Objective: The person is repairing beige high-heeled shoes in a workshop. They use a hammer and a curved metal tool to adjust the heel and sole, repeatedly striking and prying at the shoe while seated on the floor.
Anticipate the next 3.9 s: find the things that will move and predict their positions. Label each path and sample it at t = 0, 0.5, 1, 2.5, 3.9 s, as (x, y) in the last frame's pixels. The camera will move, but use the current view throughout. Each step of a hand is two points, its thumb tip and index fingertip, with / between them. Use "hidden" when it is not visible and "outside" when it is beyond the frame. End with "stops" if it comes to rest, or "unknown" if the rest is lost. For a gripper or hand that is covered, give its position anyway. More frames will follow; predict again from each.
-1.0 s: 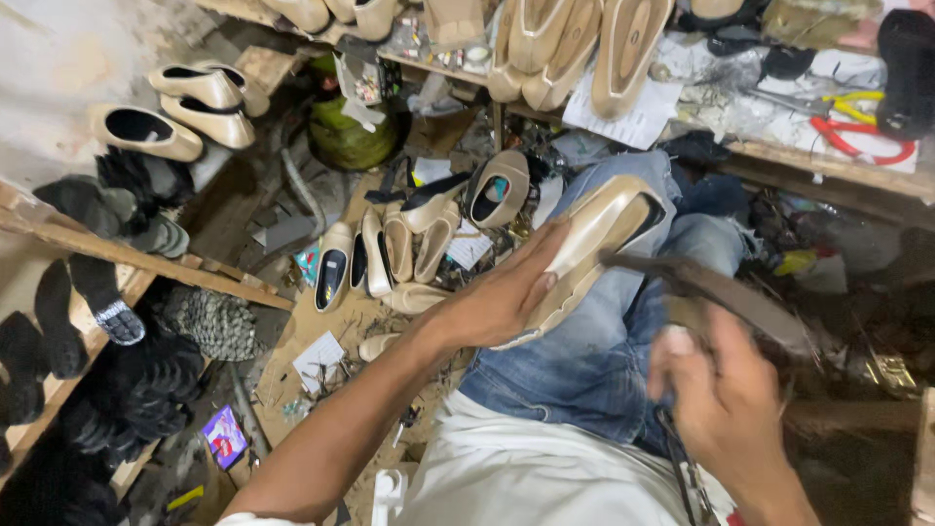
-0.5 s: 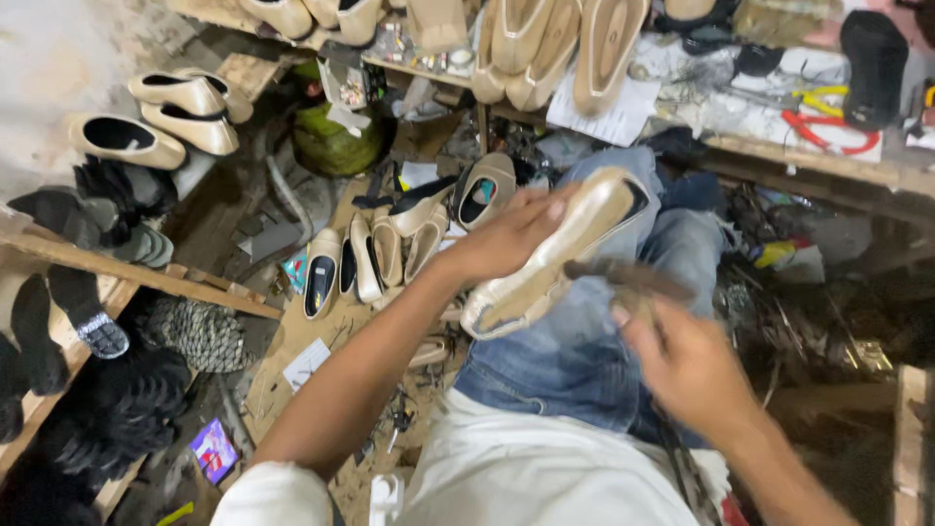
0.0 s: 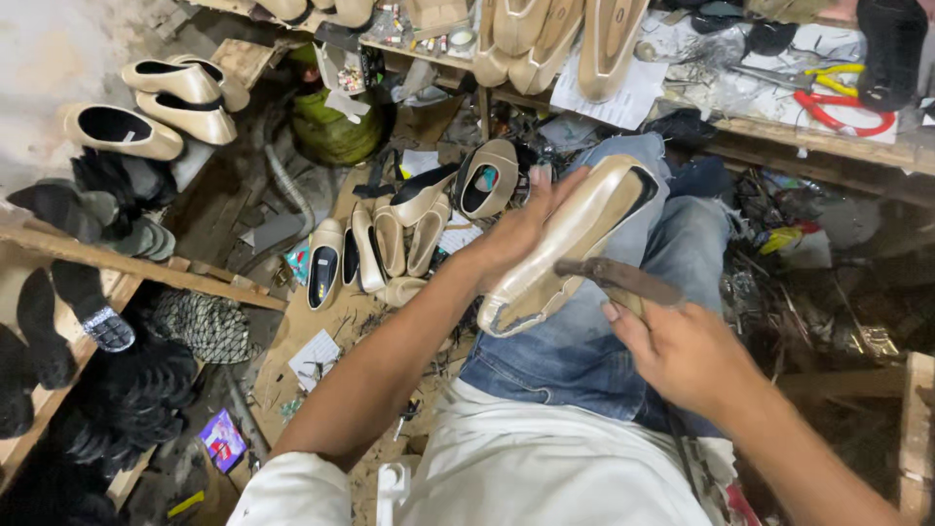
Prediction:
beige shoe with unfinished sole: (570, 243) (559, 242) (572, 168) (552, 194) outside
hammer with long metal head: (621, 281) (593, 333) hidden (763, 235) hidden
left hand: (553, 170)/(594, 164) (567, 195)/(576, 167) (587, 168)/(494, 110) (548, 196)/(495, 165) (637, 239)/(667, 230)
right hand: (617, 312)/(623, 296) (589, 345)/(588, 327) (933, 340)/(884, 308) (693, 222)/(661, 234) outside

